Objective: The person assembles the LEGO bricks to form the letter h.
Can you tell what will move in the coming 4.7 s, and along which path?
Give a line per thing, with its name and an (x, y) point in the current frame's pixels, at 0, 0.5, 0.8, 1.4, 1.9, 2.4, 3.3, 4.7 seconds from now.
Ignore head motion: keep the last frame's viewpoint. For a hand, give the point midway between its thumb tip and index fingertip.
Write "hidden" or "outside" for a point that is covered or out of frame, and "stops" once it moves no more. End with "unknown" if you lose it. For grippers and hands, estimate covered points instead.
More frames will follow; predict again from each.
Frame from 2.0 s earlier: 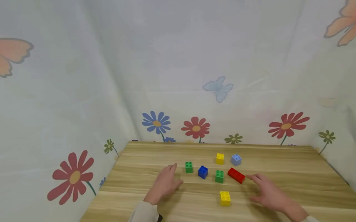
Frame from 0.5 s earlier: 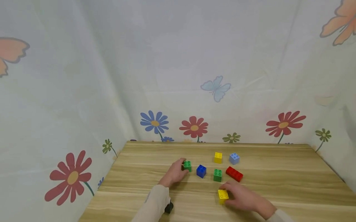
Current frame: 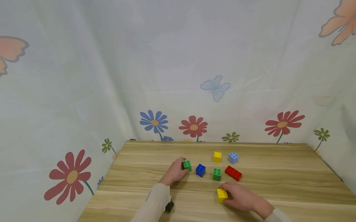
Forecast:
green square brick: (187, 166) (186, 169) (186, 172) (189, 181) (193, 187) (198, 192) (202, 194) (203, 196)
yellow square brick: (222, 195) (223, 195) (223, 194) (223, 194) (222, 194) (218, 191) (211, 188) (207, 187)
left hand: (184, 163) (183, 168) (183, 171) (187, 180) (191, 187) (196, 191) (199, 193) (200, 192)
right hand: (215, 194) (215, 194) (216, 194) (215, 192) (214, 192) (211, 189) (204, 186) (201, 185)

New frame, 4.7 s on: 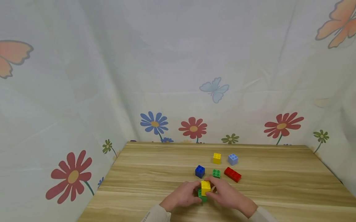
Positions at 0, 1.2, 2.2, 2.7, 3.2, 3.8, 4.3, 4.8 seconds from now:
yellow square brick: (206, 188) (203, 188) (203, 188) (203, 189) (203, 189) (203, 189) (203, 189) (199, 187)

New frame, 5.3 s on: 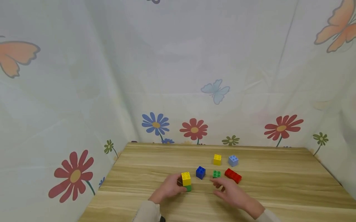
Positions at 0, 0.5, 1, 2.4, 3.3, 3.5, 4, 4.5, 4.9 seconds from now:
green square brick: (189, 188) (176, 180) (171, 175) hidden (170, 176) stops
yellow square brick: (186, 179) (173, 173) (169, 168) stops
left hand: (184, 184) (171, 176) (167, 171) (179, 183) (195, 170) (196, 170) (198, 169) (199, 169) (198, 173)
right hand: (207, 183) (212, 185) (215, 185) (214, 178) (211, 174) stops

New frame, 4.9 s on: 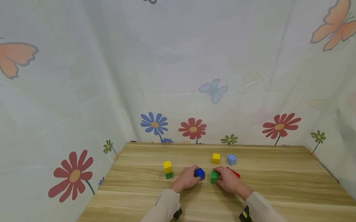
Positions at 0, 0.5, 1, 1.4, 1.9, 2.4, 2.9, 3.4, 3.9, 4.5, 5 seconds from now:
dark blue square brick: (200, 174) (201, 176) (202, 178) (202, 179) (202, 181) (203, 181) (203, 181) (203, 181) (203, 181) (204, 180) (206, 179)
green square brick: (214, 177) (214, 174) (209, 172) (206, 172) (204, 172) (203, 172) (203, 173) (203, 173) (202, 173) (203, 171) (205, 170)
right hand: (209, 174) (209, 171) (204, 169) (201, 170) (199, 170) (198, 170) (198, 170) (198, 170) (198, 169) (199, 168) (200, 167)

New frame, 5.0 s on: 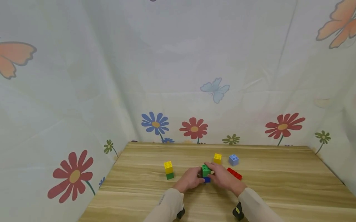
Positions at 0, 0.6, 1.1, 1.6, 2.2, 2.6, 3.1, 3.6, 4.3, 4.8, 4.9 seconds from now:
left hand: (201, 174) (201, 174) (201, 175) (198, 174) (186, 178) (179, 179) (169, 179) (162, 175) (166, 167) stops
right hand: (201, 168) (202, 168) (202, 167) (205, 167) (217, 169) (222, 171) (226, 171) stops

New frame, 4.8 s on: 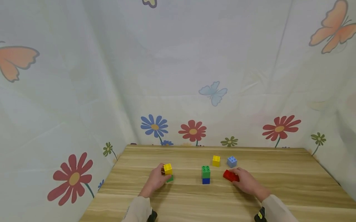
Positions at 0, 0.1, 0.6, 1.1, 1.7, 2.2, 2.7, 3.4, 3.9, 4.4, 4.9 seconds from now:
green square brick: (170, 179) (170, 179) (173, 181) (177, 184) (184, 190) (189, 193) (192, 196) (194, 199) (197, 199) stops
yellow square brick: (168, 169) (169, 170) (172, 172) (176, 174) (182, 180) (187, 183) (191, 186) (194, 188) (197, 189) (198, 189) (199, 190)
long red brick: (231, 176) (231, 176) (231, 179) (232, 183) (232, 185) (230, 186) (226, 186) (220, 185) (216, 185) (210, 184) (206, 183)
left hand: (166, 170) (166, 171) (170, 172) (174, 175) (180, 180) (185, 183) (189, 185) (191, 188) (195, 189) (196, 187) (198, 186)
right hand: (225, 175) (225, 175) (225, 178) (226, 181) (225, 182) (223, 183) (220, 183) (215, 183) (211, 183) (204, 182) (200, 182)

